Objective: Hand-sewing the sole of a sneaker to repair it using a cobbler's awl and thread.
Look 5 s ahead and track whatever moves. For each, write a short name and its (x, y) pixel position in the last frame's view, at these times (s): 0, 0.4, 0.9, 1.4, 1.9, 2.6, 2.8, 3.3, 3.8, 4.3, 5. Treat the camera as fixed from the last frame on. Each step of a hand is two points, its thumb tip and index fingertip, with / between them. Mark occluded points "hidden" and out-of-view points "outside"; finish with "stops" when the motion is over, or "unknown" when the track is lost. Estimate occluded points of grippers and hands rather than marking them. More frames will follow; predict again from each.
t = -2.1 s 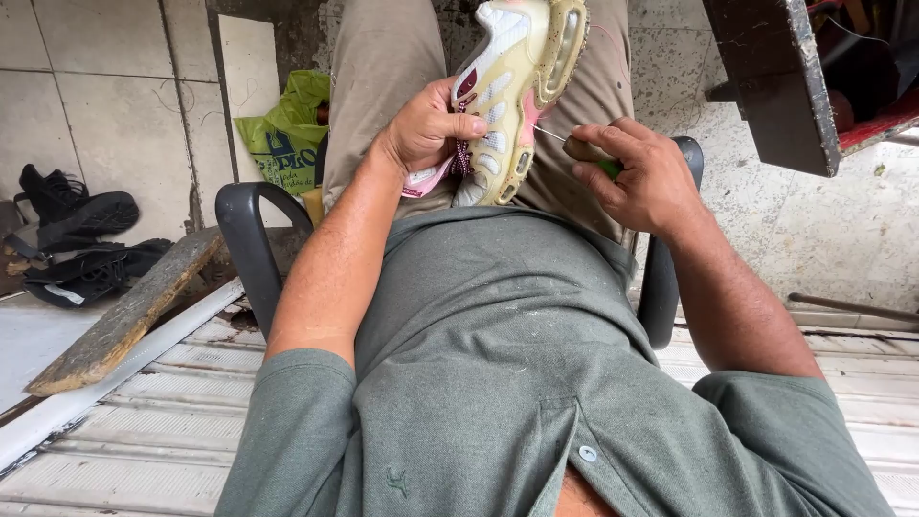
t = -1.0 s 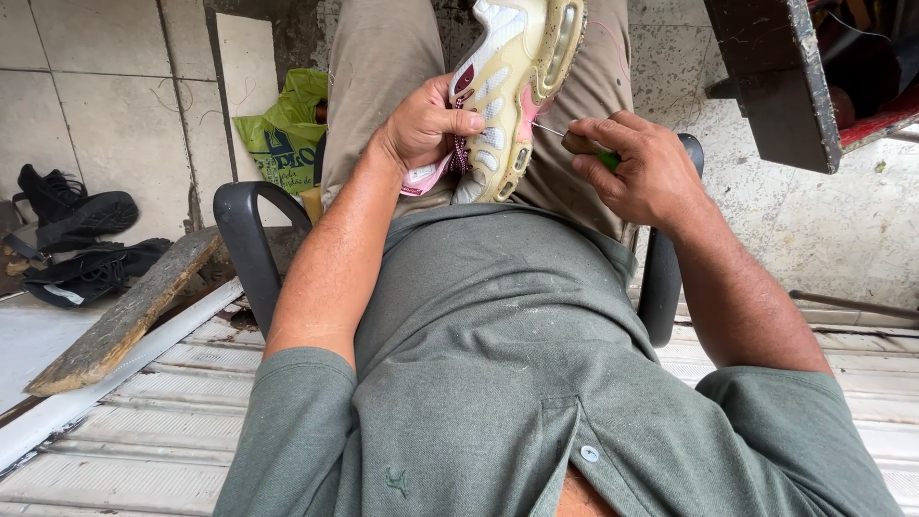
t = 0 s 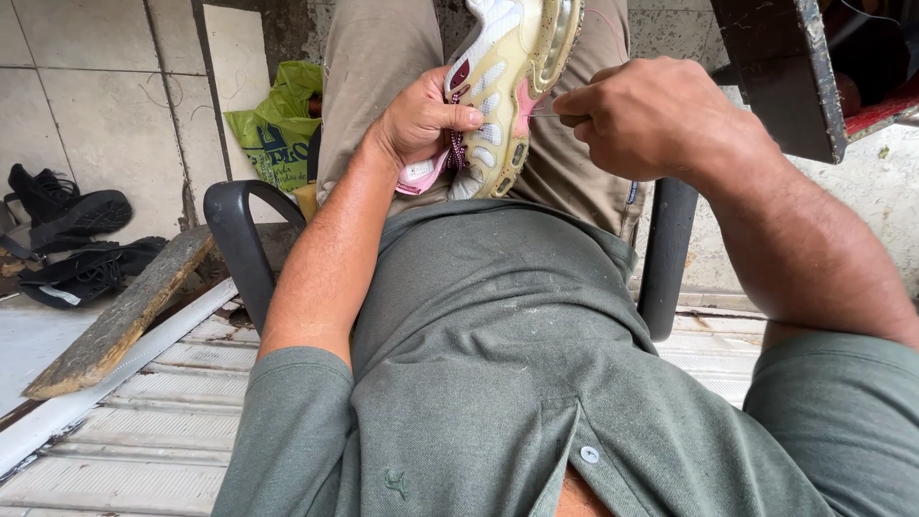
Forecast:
white, cream and pink sneaker: (507, 83) (504, 84) (502, 83) (502, 85) (499, 83) (507, 89) (506, 91) (528, 88) (509, 86) stops
left hand: (485, 125)/(505, 89) (485, 125)/(502, 84) (482, 124)/(503, 83) (482, 126)/(495, 98) (478, 127)/(499, 99) (490, 117)/(499, 85) (490, 119)/(505, 87) (481, 116)/(521, 56) (486, 104)/(496, 78) (490, 104)/(495, 79) (484, 115)/(489, 85)
right hand: (576, 119)/(550, 108) (557, 132)/(533, 114) (548, 140)/(527, 111) (555, 144)/(526, 119) (540, 144)/(517, 118) (540, 131)/(530, 125) (562, 130)/(520, 88) (529, 122)/(546, 110) (534, 120)/(517, 70) (543, 128)/(536, 129) (551, 124)/(539, 115)

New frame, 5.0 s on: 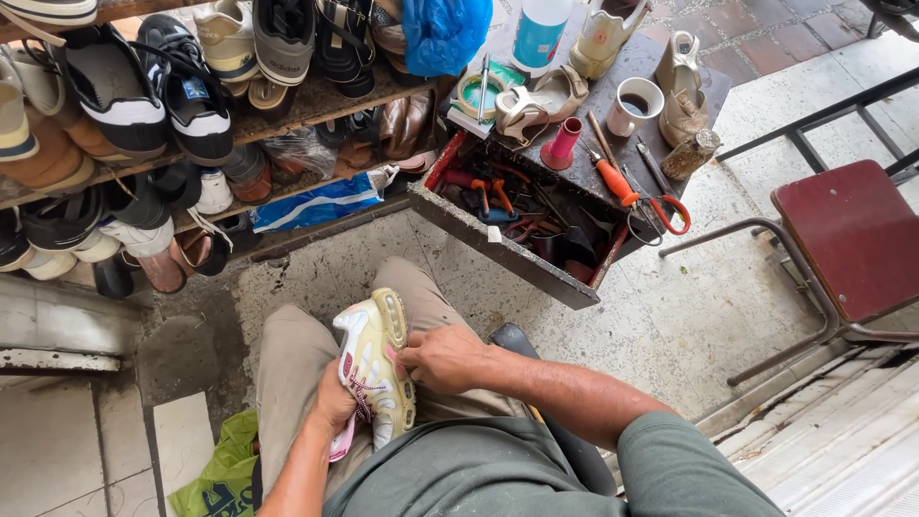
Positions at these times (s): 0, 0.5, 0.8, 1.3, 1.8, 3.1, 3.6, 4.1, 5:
green-handled awl: hidden hidden hidden (506, 344) (436, 356) (501, 328) hidden hidden (464, 352)
pink thread: hidden hidden hidden (424, 355) (298, 407) (482, 300) (254, 412) (318, 388) (428, 348)
left hand: (380, 386)/(376, 366) (411, 383)/(411, 372) (410, 384)/(408, 358) (342, 381)/(350, 374) (253, 410)/(250, 410) (326, 355)/(331, 361) (86, 481)/(86, 475) (280, 402)/(259, 385) (382, 393)/(380, 383)
right hand: (415, 370)/(407, 368) (437, 379)/(401, 367) (442, 378)/(423, 368) (492, 360)/(497, 348) (422, 348)/(428, 342) (479, 328)/(491, 326) unknown

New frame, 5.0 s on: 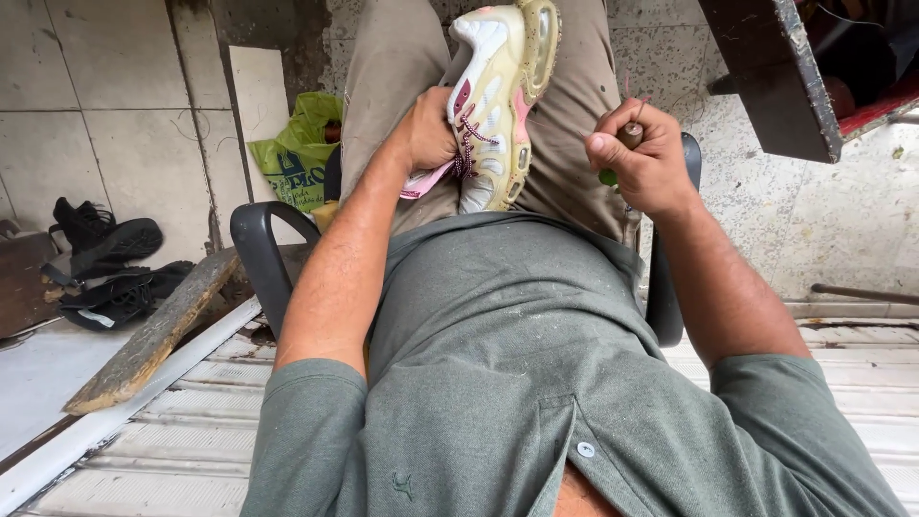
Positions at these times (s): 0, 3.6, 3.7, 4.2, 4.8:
green-handled awl: (626, 142) (638, 150) (624, 149) (571, 146) (569, 146)
pink thread: (577, 112) (660, 45) stops
right hand: (592, 139)/(607, 145) (638, 152)/(632, 139) (625, 158)/(620, 139) (565, 158)/(556, 131) (560, 153)/(553, 131)

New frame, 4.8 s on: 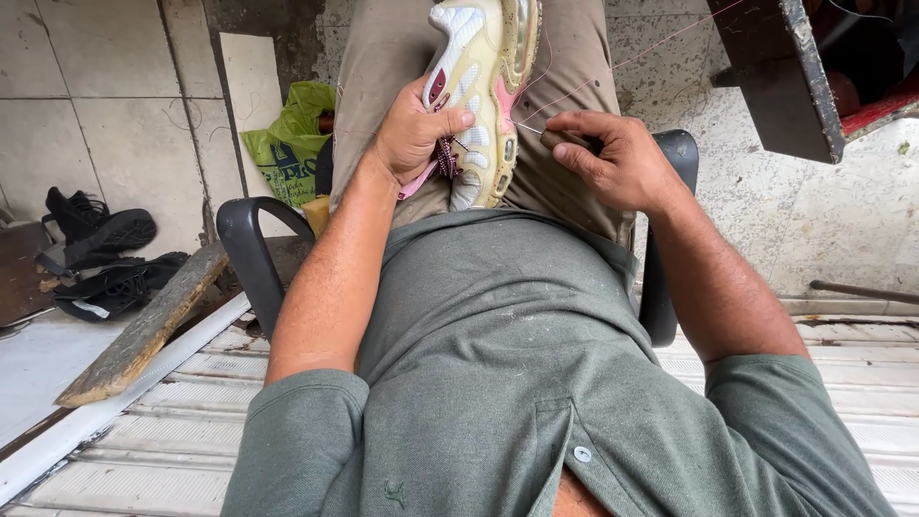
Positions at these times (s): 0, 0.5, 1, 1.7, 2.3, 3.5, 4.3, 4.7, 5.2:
white, cream and pink sneaker: (482, 93) (482, 94) (479, 94) (484, 93) (485, 91) (491, 96) (491, 95) (504, 96) (481, 91)
green-handled awl: (564, 142) (560, 137) hidden hidden hidden hidden hidden hidden (756, 145)
pink thread: (653, 49) (653, 49) (653, 49) (653, 49) hidden hidden hidden hidden (632, 132)
left hand: (476, 119)/(477, 83) (474, 122)/(480, 90) (470, 124)/(481, 93) (473, 127)/(483, 93) (475, 131)/(486, 98) (494, 131)/(493, 106) (491, 132)/(497, 111) (504, 137)/(501, 121) (477, 141)/(489, 107)
right hand: (556, 150)/(548, 126) (557, 143)/(540, 122) (540, 123)/(514, 114) (524, 135)/(499, 127) (507, 137)/(508, 132) (537, 145)/(510, 120) (536, 142)/(514, 127) (554, 157)/(530, 131) (730, 166)/(722, 142)

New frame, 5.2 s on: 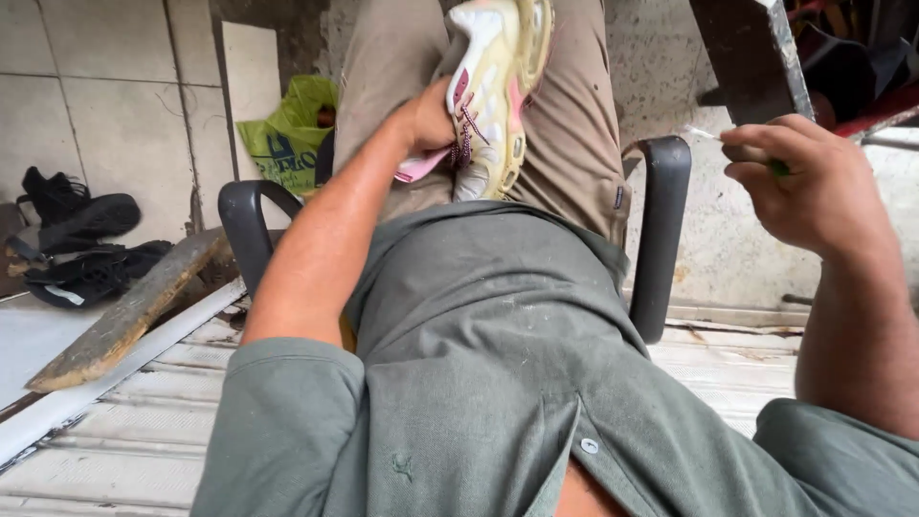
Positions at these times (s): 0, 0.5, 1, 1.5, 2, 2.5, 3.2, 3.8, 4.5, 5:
green-handled awl: (748, 152) (643, 162) (636, 149) (636, 146) (636, 143) (588, 116) (578, 141) (557, 135) (655, 160) (776, 163)
pink thread: (646, 125) (578, 130) (381, 85) (414, 93) (397, 103) (409, 91) (397, 114) (394, 130) (582, 118) (316, 72)
left hand: (484, 138)/(496, 107) (355, 98)/(353, 112) (336, 85)/(335, 83) (398, 94)/(396, 100) (361, 100)/(358, 100) (385, 98)/(370, 84) (339, 125)/(320, 100) (340, 152)/(324, 134) (419, 89)/(415, 62) (50, 34)/(77, 30)
right hand: (723, 171)/(717, 148) (638, 174)/(626, 149) (624, 163)/(623, 130) (624, 155)/(628, 122) (625, 149)/(630, 115) (580, 117)/(576, 61) (581, 91)/(582, 103) (530, 123)/(547, 120) (636, 132)/(656, 130) (762, 110)/(769, 98)

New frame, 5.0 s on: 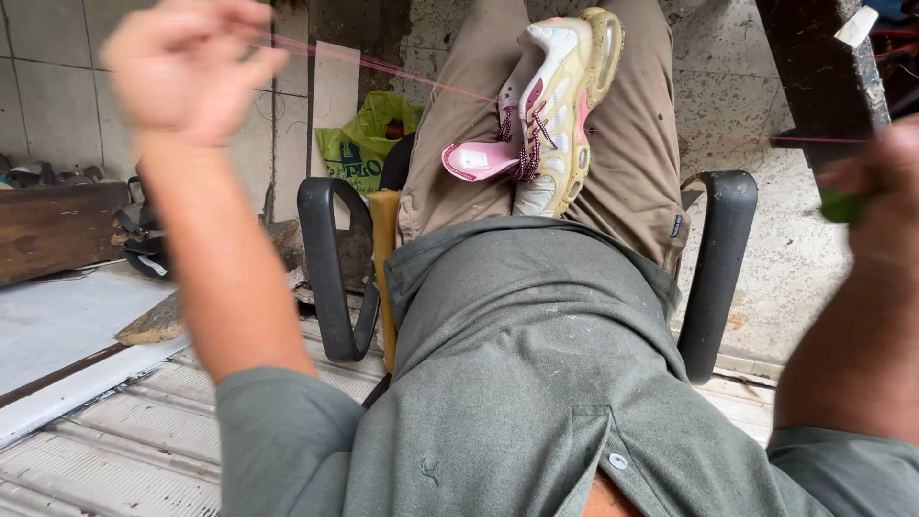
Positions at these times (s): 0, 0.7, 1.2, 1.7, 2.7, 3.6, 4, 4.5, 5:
green-handled awl: (847, 198) (603, 140) (670, 165) (733, 175) (693, 178) (630, 173) (609, 168) stops
pink thread: (402, 73) (601, 117) (631, 125) (661, 133) (640, 131) (587, 128) (617, 121) (659, 112) (632, 109)
left hand: (199, 31)/(219, 29) (511, 108)/(514, 74) (540, 148)/(543, 131) (550, 142)/(551, 129) (545, 140)/(545, 132) (548, 138)/(548, 132) (551, 137)/(551, 135) (549, 144)/(549, 137) (548, 139)/(539, 138)
right hand: (835, 143)/(843, 131) (587, 141)/(591, 131) (666, 120)/(671, 144) (706, 154)/(718, 168) (678, 135)/(690, 153) (605, 128)/(604, 142) (615, 110)/(614, 131) (620, 116)/(617, 135) (591, 116)/(588, 135)

